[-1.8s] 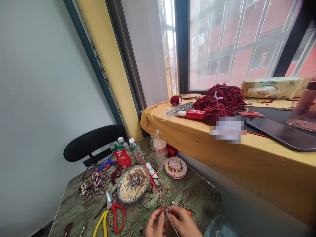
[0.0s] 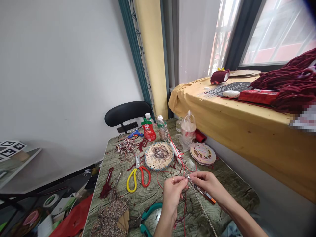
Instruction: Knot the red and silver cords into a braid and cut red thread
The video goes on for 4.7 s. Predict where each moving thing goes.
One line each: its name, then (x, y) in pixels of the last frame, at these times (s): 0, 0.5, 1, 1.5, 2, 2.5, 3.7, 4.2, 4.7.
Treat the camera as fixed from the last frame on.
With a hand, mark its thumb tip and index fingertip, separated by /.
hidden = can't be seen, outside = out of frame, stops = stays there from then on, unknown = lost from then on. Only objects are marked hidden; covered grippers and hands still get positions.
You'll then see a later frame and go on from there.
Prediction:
left hand: (188, 179)/(189, 180) (187, 180)/(189, 182) (187, 180)/(188, 183) (186, 177)/(187, 179) (187, 177)/(188, 178) (187, 175)/(188, 178) (188, 178)/(183, 175) (186, 179)/(183, 176) (185, 181)/(182, 178)
right hand: (190, 176)/(187, 180) (192, 174)/(191, 177) (189, 177)/(187, 182) (191, 178)/(189, 182) (194, 179)/(192, 181) (194, 178)/(196, 185) (204, 177)/(207, 186) (189, 174)/(187, 175) (187, 180)/(186, 179)

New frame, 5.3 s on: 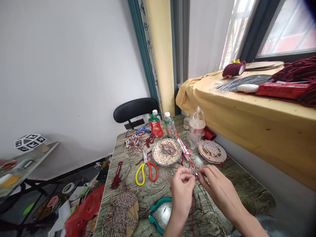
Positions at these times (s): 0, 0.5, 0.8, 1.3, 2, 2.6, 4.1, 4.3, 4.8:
left hand: (194, 177)/(191, 173) (195, 173)/(197, 174) (195, 174)/(197, 176) (194, 177)/(197, 178) (193, 175)/(196, 179) (196, 166)/(198, 175) (196, 175)/(199, 174) (193, 176)/(194, 176) (195, 176)/(201, 178)
right hand: (200, 175)/(199, 175) (204, 175)/(201, 175) (206, 174)/(205, 172) (199, 178)/(199, 179) (202, 174)/(202, 165) (203, 178)/(198, 173) (202, 173)/(202, 178) stops

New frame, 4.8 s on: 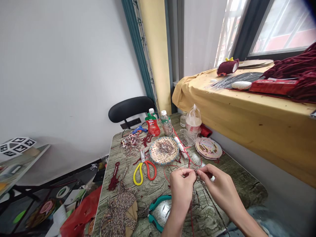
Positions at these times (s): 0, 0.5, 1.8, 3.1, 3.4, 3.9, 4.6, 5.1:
left hand: (193, 173)/(198, 175) (195, 171)/(198, 171) (196, 171)/(199, 172) (198, 170)/(196, 168) (198, 171)/(197, 169) (197, 170)/(195, 168) stops
right hand: (199, 170)/(199, 175) (201, 170)/(200, 174) (201, 170)/(200, 173) (203, 176)/(203, 179) (205, 171)/(205, 174) (204, 166)/(204, 167) (201, 171)/(201, 175) (201, 170)/(200, 172)

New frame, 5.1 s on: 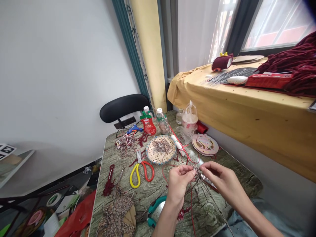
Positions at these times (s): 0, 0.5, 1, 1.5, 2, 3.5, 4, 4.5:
left hand: (197, 171)/(194, 169) (195, 170)/(194, 169) (196, 172)/(196, 170) (198, 173)/(199, 174) (194, 173)/(196, 174) (192, 171)/(191, 169) (193, 171)/(189, 163) (197, 169)/(194, 169)
right hand: (201, 169)/(199, 171) (202, 173)/(198, 162) (200, 171)/(196, 159) (204, 169)/(203, 157) (208, 166)/(209, 153) (205, 184)/(201, 171) (195, 166)/(193, 160) (198, 166)/(192, 158)

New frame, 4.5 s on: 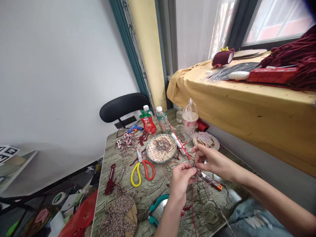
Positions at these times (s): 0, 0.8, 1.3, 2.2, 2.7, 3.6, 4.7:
right hand: (198, 164)/(192, 156) (199, 164)/(199, 160) (203, 166)/(201, 159) (205, 169)/(208, 160) (207, 166)/(209, 160) (200, 165)/(200, 158) (226, 161)/(220, 157)

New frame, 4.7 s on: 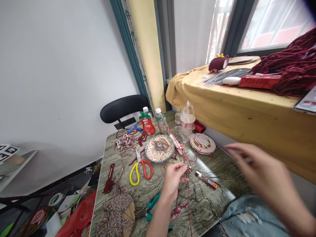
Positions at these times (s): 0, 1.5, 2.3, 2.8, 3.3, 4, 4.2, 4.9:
left hand: (189, 166)/(188, 166) (183, 171)/(187, 173) (178, 170)/(181, 172) (181, 167)/(182, 171) (181, 168)/(182, 168) (134, 172)/(142, 173) (179, 164)/(180, 164) (191, 168)/(191, 171)
right hand: (217, 159)/(213, 155) (184, 163)/(188, 172) (185, 163)/(188, 171) (188, 162)/(190, 171) (187, 163)/(190, 171) (191, 162)/(192, 168) (191, 168)/(190, 169) (192, 167)/(192, 169)

